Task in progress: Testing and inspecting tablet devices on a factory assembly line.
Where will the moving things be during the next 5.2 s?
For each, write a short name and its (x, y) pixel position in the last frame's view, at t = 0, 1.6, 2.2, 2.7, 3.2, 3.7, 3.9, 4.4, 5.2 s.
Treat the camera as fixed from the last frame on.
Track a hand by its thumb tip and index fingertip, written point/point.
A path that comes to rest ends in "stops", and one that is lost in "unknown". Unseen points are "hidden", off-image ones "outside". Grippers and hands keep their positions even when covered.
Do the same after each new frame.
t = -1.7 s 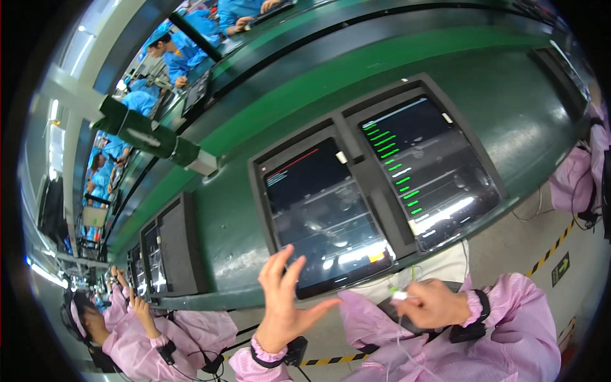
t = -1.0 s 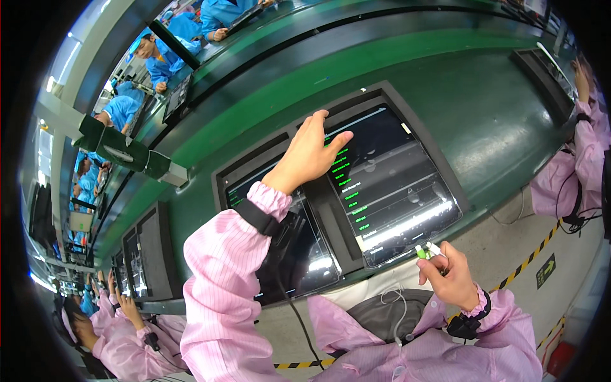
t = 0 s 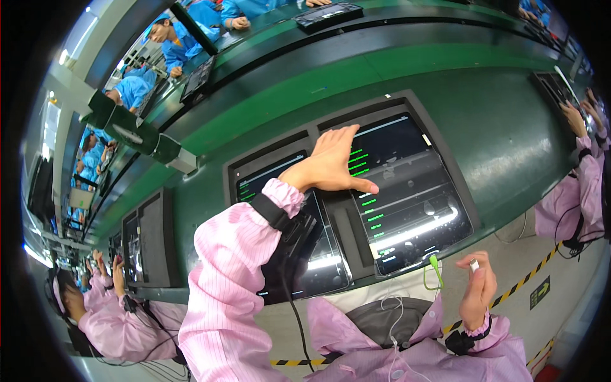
black tablet: (301, 239) (296, 230) (297, 230) (285, 230) stops
white earphone cable with plug: (475, 265) (310, 303) stops
left hand: (374, 188)/(354, 124) (268, 195)/(250, 163) (275, 234)/(255, 168) (229, 257)/(231, 204) (268, 283)/(239, 240) (256, 259)/(237, 228) (256, 248)/(238, 222) stops
right hand: (467, 269)/(459, 269) (311, 310)/(315, 319) (325, 319)/(323, 310) (345, 355)/(328, 347) (341, 345)/(326, 341) (348, 328)/(330, 317) (345, 329)/(333, 323) (317, 323)/(319, 312) (312, 320)/(318, 318)

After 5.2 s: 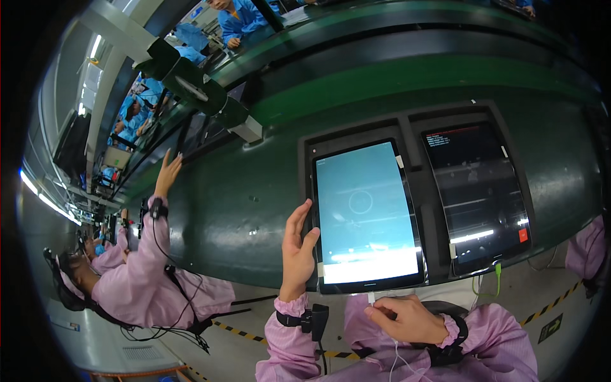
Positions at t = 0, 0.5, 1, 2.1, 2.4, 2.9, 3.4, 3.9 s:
black foam tray: (424, 198) (424, 198) (424, 198) (424, 198) (424, 198) (422, 195) (301, 227) (207, 222)
black tablet: (368, 216) (368, 216) (368, 216) (368, 216) (368, 216) (368, 216) (257, 238) (185, 229)
black tablet: (476, 197) (476, 197) (476, 197) (476, 197) (476, 197) (478, 196) (362, 231) (237, 220)
white earphone cable with plug: (371, 298) (371, 298) (371, 298) (514, 262) (494, 282) (543, 213) (438, 262) (369, 246)
green cable with plug: (497, 269) (497, 269) (497, 269) (495, 268) (485, 286) (537, 214) (438, 254) hidden
left hand: (317, 231)/(306, 204) (319, 231)/(307, 204) (329, 262)/(306, 218) (464, 277)/(462, 218) (474, 272)/(478, 220) (299, 245)/(280, 236) (205, 273)/(215, 271) (223, 211)/(212, 197)
right hand: (370, 314)/(374, 313) (369, 315)/(374, 314) (368, 314)/(372, 311) (504, 270)/(505, 282) (482, 291)/(492, 300) (539, 214)/(543, 234) (435, 265)/(448, 280) (367, 252)/(375, 263)

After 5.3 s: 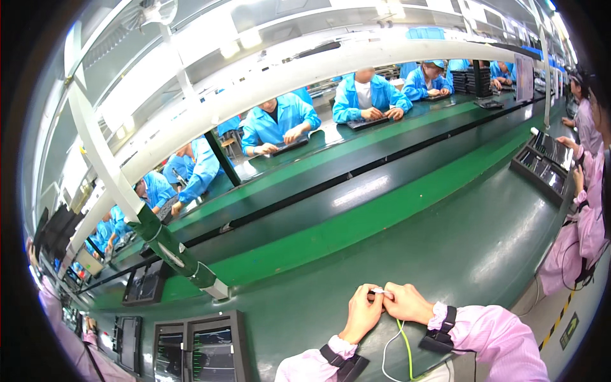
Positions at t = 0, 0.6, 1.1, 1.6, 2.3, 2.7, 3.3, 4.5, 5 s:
black foam tray: (544, 164) (544, 164) (544, 164) (467, 211) (388, 320) (380, 323) (379, 317) (373, 323) (374, 320)
black tablet: (540, 172) (540, 172) (540, 172) (457, 221) (359, 334) (342, 332) (338, 333) (346, 356) (342, 352)
black tablet: (552, 149) (552, 149) (552, 149) (499, 193) (436, 299) (421, 304) stops
white earphone cable with plug: (379, 290) (379, 291) (442, 298) (485, 292) (508, 290) (497, 299) (494, 299) stops
green cable with plug: (387, 295) (387, 297) (444, 305) (488, 299) (504, 284) (490, 293) stops
left hand: (380, 292)/(378, 290) (379, 291)/(376, 289) (386, 284)/(370, 279) (448, 251)/(427, 240) (311, 378)/(295, 360) outside/(393, 370) outside/(389, 370) (360, 302)/(349, 294) (356, 292)/(342, 288)
right hand: (384, 298)/(391, 297) (385, 298)/(391, 297) (442, 305)/(451, 309) (482, 294)/(486, 307) (501, 287)/(498, 303) (491, 295)/(486, 305) (488, 297)/(483, 306) (484, 299)/(483, 314) (483, 300)/(483, 314)

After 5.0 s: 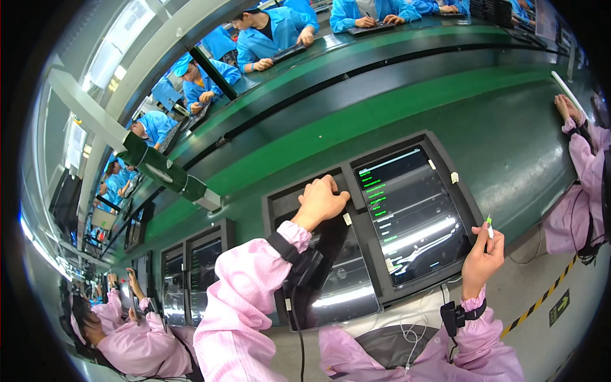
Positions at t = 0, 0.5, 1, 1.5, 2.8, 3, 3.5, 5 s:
white earphone cable with plug: (491, 231) (492, 235) (504, 246) (355, 346) (341, 332) (368, 318) (487, 235) (480, 219)
green cable with plug: (489, 221) (489, 222) (492, 235) (349, 334) (335, 326) stops
left hand: (345, 194)/(331, 190) (318, 307)/(314, 275) (320, 329)/(316, 300) (301, 212)/(291, 195) (307, 237)/(295, 206) (309, 263)/(299, 206) (342, 210)/(331, 208) (384, 186)/(375, 222)
right hand: (483, 226)/(482, 244) (486, 229)/(481, 242) (496, 239)/(490, 253) (367, 349)/(377, 349) (344, 338)/(356, 340) (363, 326)/(375, 331) (484, 242)/(482, 253) (481, 217)/(473, 234)

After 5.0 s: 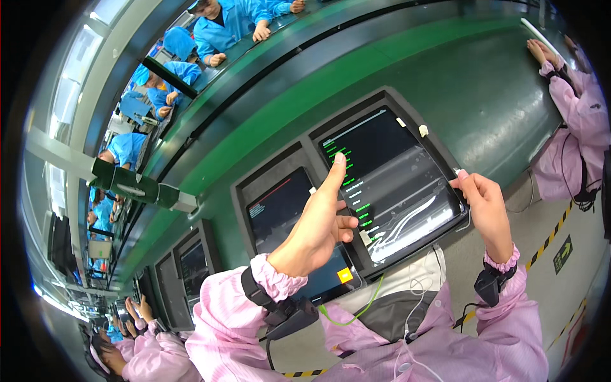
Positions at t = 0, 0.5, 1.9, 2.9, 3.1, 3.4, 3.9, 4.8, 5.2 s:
black tablet: (390, 184) (393, 184) (400, 191) (405, 189) (396, 188) stops
white earphone cable with plug: (459, 173) (463, 172) (437, 252) stops
left hand: (338, 153)/(342, 192) (344, 159)/(334, 186) (351, 144)/(329, 134) (370, 199)/(342, 133) (360, 191)/(335, 131) (363, 255)/(367, 214) (381, 281)/(390, 252) (365, 255)/(363, 215) (366, 247)/(360, 209)
right hand: (461, 170)/(455, 190) (463, 170)/(467, 193) (436, 259)/(435, 271) (411, 331)/(402, 319) (407, 334)/(395, 326) (406, 316)/(393, 306) (420, 312)/(408, 306) (468, 250)/(466, 253) (445, 251)/(446, 251)

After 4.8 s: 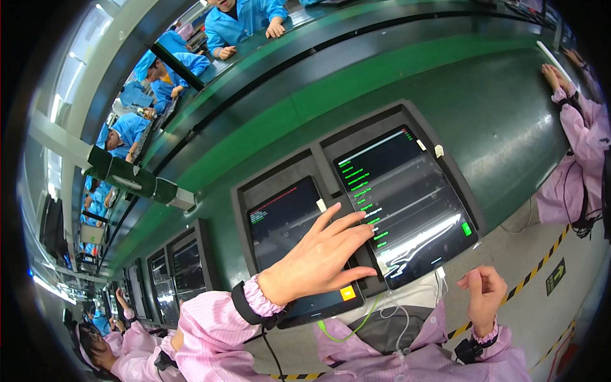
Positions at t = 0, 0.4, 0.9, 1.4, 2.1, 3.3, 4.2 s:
white earphone cable with plug: (440, 272) (440, 273) (440, 272) (440, 271) (440, 272) (320, 329) (455, 270)
green cable with plug: (321, 325) (321, 325) (321, 325) (321, 325) (321, 325) (319, 323) (438, 277)
left hand: (370, 274)/(371, 233) (371, 265)/(369, 226) (372, 274)/(364, 232) (371, 273)/(360, 228) (388, 309)/(384, 283) (303, 327)/(265, 276) (338, 201)/(316, 157)
right hand: (471, 273)/(467, 276) (447, 273)/(448, 272) (437, 278)/(437, 290) (436, 278)/(436, 289) (436, 277)/(435, 289) (326, 340)/(344, 333) (439, 287)/(461, 287)

